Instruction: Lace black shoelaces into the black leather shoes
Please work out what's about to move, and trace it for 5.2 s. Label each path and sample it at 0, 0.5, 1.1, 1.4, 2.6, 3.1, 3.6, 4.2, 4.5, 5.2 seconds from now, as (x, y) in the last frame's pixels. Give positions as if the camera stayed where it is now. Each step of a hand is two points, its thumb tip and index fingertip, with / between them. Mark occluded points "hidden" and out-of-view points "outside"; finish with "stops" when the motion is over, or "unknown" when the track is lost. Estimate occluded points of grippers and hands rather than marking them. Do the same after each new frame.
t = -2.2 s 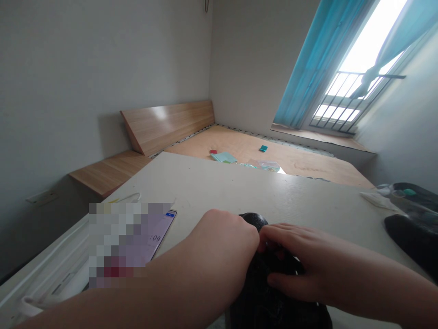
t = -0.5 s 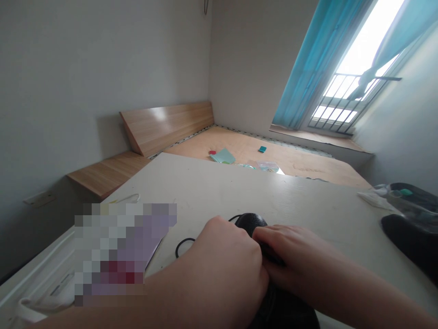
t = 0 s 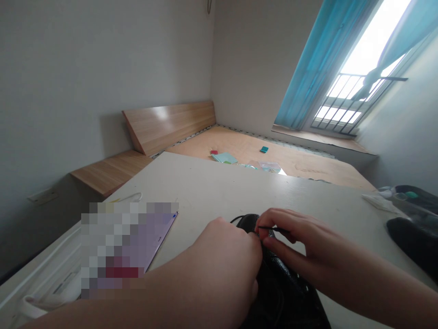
black leather shoe: (275, 276) (272, 282) (271, 279) (272, 279) (261, 273) (287, 284) (286, 322) (286, 281) stops
black shoelace: (266, 228) (238, 219) (236, 220) (238, 220) (264, 221) (287, 254) (289, 244) (291, 231) (295, 206) (290, 241)
left hand: (243, 272)/(241, 279) (248, 273)/(247, 274) (243, 282)/(241, 281) (244, 263)/(247, 269) (264, 207)/(261, 221) (272, 222)/(283, 220) (281, 245)/(293, 255) (276, 216)/(289, 218) (284, 205)/(287, 206) (295, 200)/(300, 221)
right hand: (266, 238)/(263, 244) (272, 266)/(261, 264) (271, 261)/(264, 270) (268, 252)/(265, 265) (299, 323)/outside unknown

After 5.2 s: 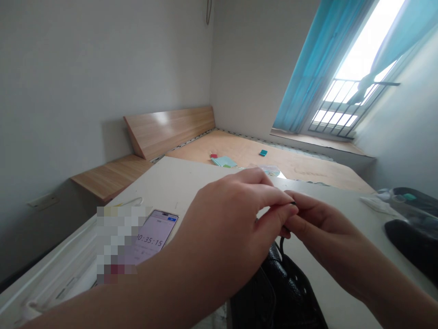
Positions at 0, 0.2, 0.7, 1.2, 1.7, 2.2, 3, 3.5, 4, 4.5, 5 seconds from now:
black leather shoe: (275, 278) (275, 278) (275, 278) (275, 278) (294, 297) (285, 286) (274, 272) (301, 299) (303, 303) (305, 320) (305, 320)
black shoelace: (282, 241) (282, 242) (296, 259) (322, 218) (362, 203) (278, 228) (314, 246) (299, 232) (296, 229) (307, 239) (275, 245)
left hand: (286, 204)/(291, 223) (288, 205)/(295, 219) (303, 211)/(311, 226) (318, 220)/(321, 238) outside/(345, 315) (273, 248)/(275, 260) (295, 293)/(272, 274) (301, 266)/(290, 267) (302, 270)/(288, 263) (334, 275)/(307, 293) (251, 130)/(251, 167)
right hand: (274, 211)/(271, 220) (274, 213)/(269, 223) (288, 229)/(272, 262) (301, 239)/(305, 283) (369, 204)/(369, 259) (297, 234)/(285, 248) (304, 246)/(317, 280) (308, 189)/(307, 222) (296, 189)/(303, 219) (293, 191)/(301, 219) (296, 183)/(289, 190)

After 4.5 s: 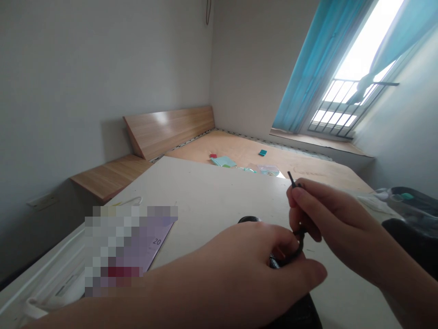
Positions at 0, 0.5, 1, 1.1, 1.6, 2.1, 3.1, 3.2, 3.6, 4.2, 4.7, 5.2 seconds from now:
black leather shoe: (296, 313) (296, 313) (296, 313) (274, 281) (265, 286) (264, 284) (266, 286) (264, 286) (263, 288) (282, 301) (251, 223) (301, 295)
black shoelace: (300, 236) (269, 241) (273, 250) (261, 251) (254, 257) (256, 258) hidden hidden hidden hidden hidden (283, 241)
left hand: (324, 269)/(299, 287) (243, 130)/(243, 165) (261, 232)/(253, 257) (250, 242)/(247, 264) (237, 258)/(235, 271) (245, 257)/(246, 269) (248, 261)/(249, 268) (248, 261)/(250, 264) (246, 259)/(252, 262) (246, 279)/(255, 255) (297, 257)/(331, 241) (287, 270)/(286, 281)
right hand: (287, 189)/(295, 216) (292, 182)/(285, 189) (269, 243)/(271, 258) (264, 249)/(266, 265) (262, 270)/(262, 274) (270, 273)/(261, 272) (270, 269)/(263, 280) (273, 272)/(259, 279) (272, 276)/(259, 279) (270, 272)/(277, 277) (312, 234)/(310, 243) (287, 235)/(301, 248)

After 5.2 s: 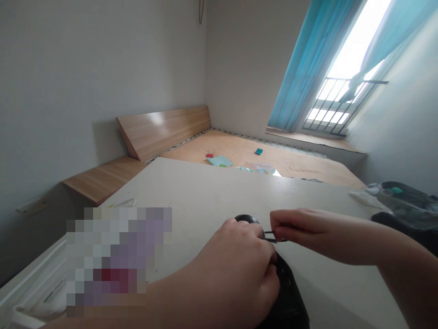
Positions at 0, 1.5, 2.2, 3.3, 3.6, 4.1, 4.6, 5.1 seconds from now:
left hand: (273, 265)/(273, 276) (278, 273)/(279, 274) stops
right hand: (274, 231)/(288, 244) (299, 264)/(304, 279) (288, 257)/(297, 269) (287, 256)/(295, 268) (284, 254)/(295, 266) (283, 254)/(295, 263) (285, 255)/(290, 266) (277, 254)/(288, 270)

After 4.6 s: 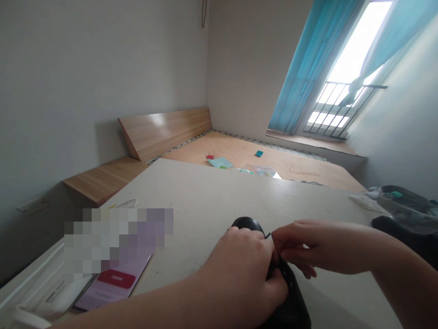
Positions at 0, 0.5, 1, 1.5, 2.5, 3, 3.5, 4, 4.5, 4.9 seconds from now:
black leather shoe: (292, 292) (292, 295) (292, 290) (279, 268) (277, 268) (283, 270) (287, 280) (273, 286) stops
black shoelace: (271, 238) (268, 236) (269, 236) (287, 263) (284, 254) (285, 254) (290, 246) (321, 235) (296, 246) (290, 213)
left hand: (278, 274)/(276, 273) (278, 273)/(276, 273) (280, 273)/(277, 273) (303, 283)/(279, 269) (286, 281)/(284, 267) (285, 275)/(283, 274) (282, 238)/(284, 248) (282, 216)/(299, 228) (299, 278)/(314, 318) (296, 229)/(302, 265)
right hand: (287, 258)/(291, 268) (279, 256)/(290, 272) (286, 256)/(294, 279) (290, 268)/(299, 288) (292, 269)/(296, 286) (285, 269)/(302, 288) (297, 256)/(286, 254) (300, 241)/(291, 276) (296, 250)/(263, 219) (290, 226)/(268, 222)

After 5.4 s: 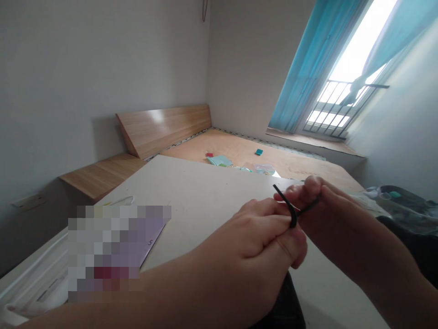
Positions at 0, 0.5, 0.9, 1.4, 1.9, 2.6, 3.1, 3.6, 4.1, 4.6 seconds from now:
black leather shoe: (287, 305) (287, 305) (287, 305) (293, 314) (283, 299) (281, 311) (272, 288) (263, 279) (254, 277) (255, 273)
black shoelace: (294, 216) (305, 232) (283, 236) (288, 243) (292, 250) (292, 253) hidden hidden hidden hidden
left hand: (298, 231)/(296, 271) (302, 253)/(284, 290) (278, 257)/(266, 292) (272, 246)/(262, 280) (266, 277)/(281, 278) (279, 267)/(270, 285) (268, 278)/(252, 289) (243, 279)/(231, 291) (243, 284)/(236, 285) (243, 280)/(231, 288)
right hand: (313, 188)/(306, 200) (287, 210)/(288, 224) (279, 247)/(279, 264) (272, 252)/(275, 271) (270, 252)/(266, 265) (266, 257)/(257, 263) (254, 245)/(257, 262) (256, 248)/(258, 261) (251, 264)/(256, 261) (265, 284)/(256, 261)

